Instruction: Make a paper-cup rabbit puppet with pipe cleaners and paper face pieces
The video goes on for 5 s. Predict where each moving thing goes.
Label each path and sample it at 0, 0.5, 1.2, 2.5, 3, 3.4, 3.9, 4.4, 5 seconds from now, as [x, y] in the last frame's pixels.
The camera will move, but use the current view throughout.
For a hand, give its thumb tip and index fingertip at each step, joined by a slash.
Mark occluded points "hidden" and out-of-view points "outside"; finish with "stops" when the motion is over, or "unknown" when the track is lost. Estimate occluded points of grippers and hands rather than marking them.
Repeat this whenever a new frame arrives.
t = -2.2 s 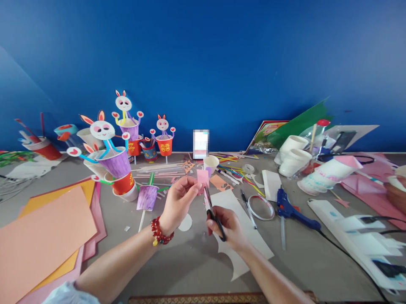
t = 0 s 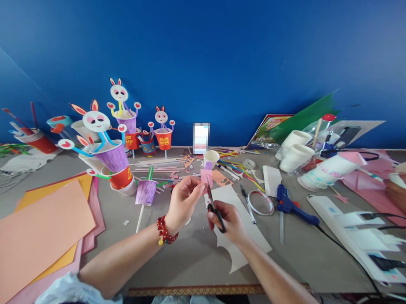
black-handled scissors: [213, 205] [213, 205] [213, 205] [214, 205] [214, 205] [215, 205] [242, 195] [235, 197] [242, 199]
small folded pink paper square: [207, 177] [207, 177] [207, 178] [209, 179] [208, 180] [206, 180] [217, 192] [222, 198] [226, 196]
left hand: [206, 183]/[203, 189] [205, 183]/[202, 189] [206, 183]/[203, 190] [204, 184]/[202, 188] [203, 186]/[203, 191] [203, 183]/[204, 188] [212, 196]/[210, 202] [212, 202]/[211, 207] [219, 200]/[216, 202]
right hand: [205, 213]/[212, 219] [205, 214]/[212, 219] [206, 214]/[212, 220] [207, 216]/[217, 218] [208, 216]/[220, 218] [211, 221]/[215, 219] [222, 202]/[227, 192] [216, 205]/[226, 201] [221, 202]/[228, 198]

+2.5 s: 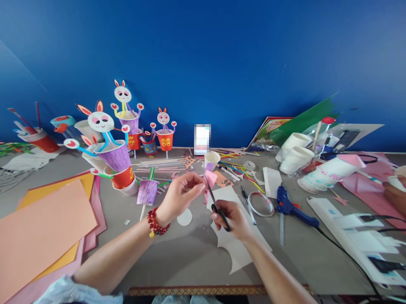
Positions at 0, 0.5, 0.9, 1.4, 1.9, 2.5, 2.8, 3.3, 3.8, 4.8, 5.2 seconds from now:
black-handled scissors: [215, 205] [215, 205] [216, 206] [243, 196] [236, 198] [243, 200] [243, 196] [213, 209] [215, 207] stops
small folded pink paper square: [210, 179] [210, 180] [208, 180] [218, 193] [222, 198] [226, 197] [221, 191] [204, 171] [213, 180] [217, 186] [217, 186]
left hand: [205, 184]/[204, 188] [205, 186]/[204, 191] [204, 183]/[205, 188] [213, 197]/[211, 202] [214, 202]/[212, 207] [220, 200]/[217, 202] [215, 193]/[212, 197] [197, 174]/[195, 178] [204, 183]/[202, 185] [210, 188]/[206, 191] [207, 189]/[205, 190]
right hand: [208, 216]/[218, 218] [209, 216]/[221, 219] [212, 220]/[216, 219] [223, 202]/[227, 192] [217, 205]/[226, 201] [222, 203]/[229, 199] [226, 200]/[230, 193] [206, 220]/[212, 221] [210, 217]/[213, 220] [213, 214]/[217, 220] [212, 214]/[218, 220]

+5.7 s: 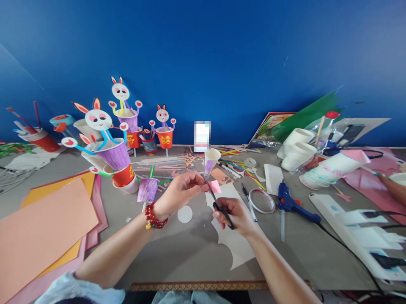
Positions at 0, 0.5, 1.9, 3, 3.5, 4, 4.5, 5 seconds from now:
black-handled scissors: [216, 203] [216, 201] [241, 192] [241, 197] [221, 202] [218, 205] stops
small folded pink paper square: [214, 187] [204, 207] stops
narrow pink paper ear cutout: hidden [200, 177] [219, 197] [216, 197] [206, 182] stops
left hand: [209, 186]/[203, 189] [201, 183]/[200, 186] [210, 196]/[211, 189] [226, 198]/[220, 201] [211, 182]/[207, 185] [211, 183]/[205, 187] stops
right hand: [210, 214]/[222, 217] [214, 201]/[213, 215] [225, 197]/[227, 199] [225, 200]/[226, 201] [214, 209]/[214, 211] [209, 212]/[212, 214] stops

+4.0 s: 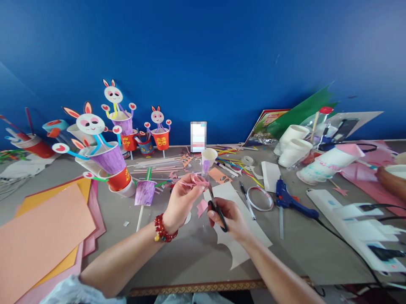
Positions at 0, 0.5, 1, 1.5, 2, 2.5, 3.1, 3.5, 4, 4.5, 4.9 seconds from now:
black-handled scissors: [214, 205] [214, 204] [214, 204] [215, 204] [215, 205] [215, 205] [216, 203] [227, 196] [233, 191] stops
narrow pink paper ear cutout: [200, 183] [201, 184] [201, 184] [200, 183] [197, 182] [196, 182] [195, 183] [201, 196] [209, 190] [210, 190] [211, 187]
left hand: [206, 184]/[201, 187] [207, 185]/[200, 188] [208, 185]/[201, 189] [208, 184]/[202, 187] [204, 185]/[198, 189] [202, 189]/[199, 188] [202, 190]/[202, 192] [210, 201]/[208, 204] [219, 203]/[216, 203] [222, 198]/[215, 201] [220, 199]/[215, 203]
right hand: [206, 213]/[210, 215] [205, 213]/[210, 214] [205, 212]/[211, 215] [206, 212]/[213, 216] [206, 214]/[217, 217] [207, 217]/[222, 217] [206, 214]/[222, 216] [213, 206]/[213, 203] [218, 200]/[219, 201] stops

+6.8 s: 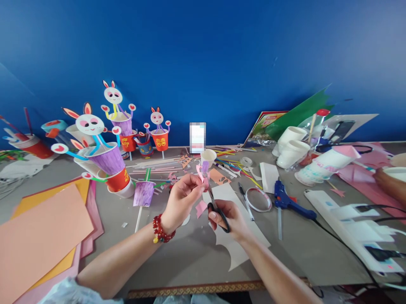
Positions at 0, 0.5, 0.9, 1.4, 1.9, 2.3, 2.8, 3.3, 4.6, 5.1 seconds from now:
black-handled scissors: [214, 205] [214, 206] [214, 205] [214, 204] [214, 203] [214, 203] [214, 203] [214, 204] [228, 193] [225, 195]
narrow pink paper ear cutout: [203, 177] [203, 178] [202, 178] [202, 178] [202, 177] [200, 177] [200, 178] [200, 178] [205, 194] [207, 199]
left hand: [206, 184]/[202, 187] [206, 185]/[202, 189] [206, 185]/[203, 188] [207, 184]/[203, 188] [206, 184]/[201, 187] [204, 186]/[201, 187] [205, 187]/[202, 188] [204, 188]/[202, 189] [205, 200]/[209, 202] [209, 202]/[208, 206]
right hand: [208, 213]/[211, 218] [208, 212]/[209, 217] [206, 213]/[210, 217] [206, 213]/[211, 217] [206, 213]/[215, 217] [205, 215]/[217, 217] [206, 216]/[215, 217] [207, 216]/[216, 218] [212, 203]/[214, 202] [210, 207]/[215, 205]

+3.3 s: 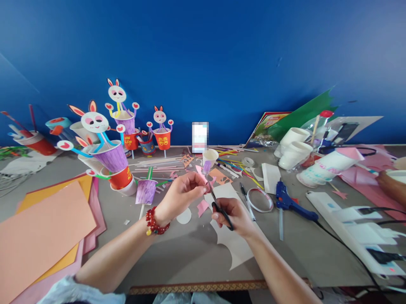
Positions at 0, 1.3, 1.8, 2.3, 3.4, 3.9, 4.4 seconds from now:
black-handled scissors: [216, 203] [230, 193] [227, 195] [233, 192] [218, 201] stops
narrow pink paper ear cutout: [204, 177] [208, 193] [210, 199] [213, 196] [206, 188] stops
left hand: [207, 187]/[205, 188] [208, 199]/[211, 201] [212, 201]/[211, 205] [218, 202]/[218, 201] [207, 183]/[208, 189] [209, 186]/[209, 192] [210, 186]/[210, 193]
right hand: [210, 215]/[218, 217] [214, 202]/[216, 201] [213, 206]/[217, 204] [219, 199]/[221, 200] [212, 207]/[211, 213] [210, 210]/[211, 214] [209, 211]/[211, 214]

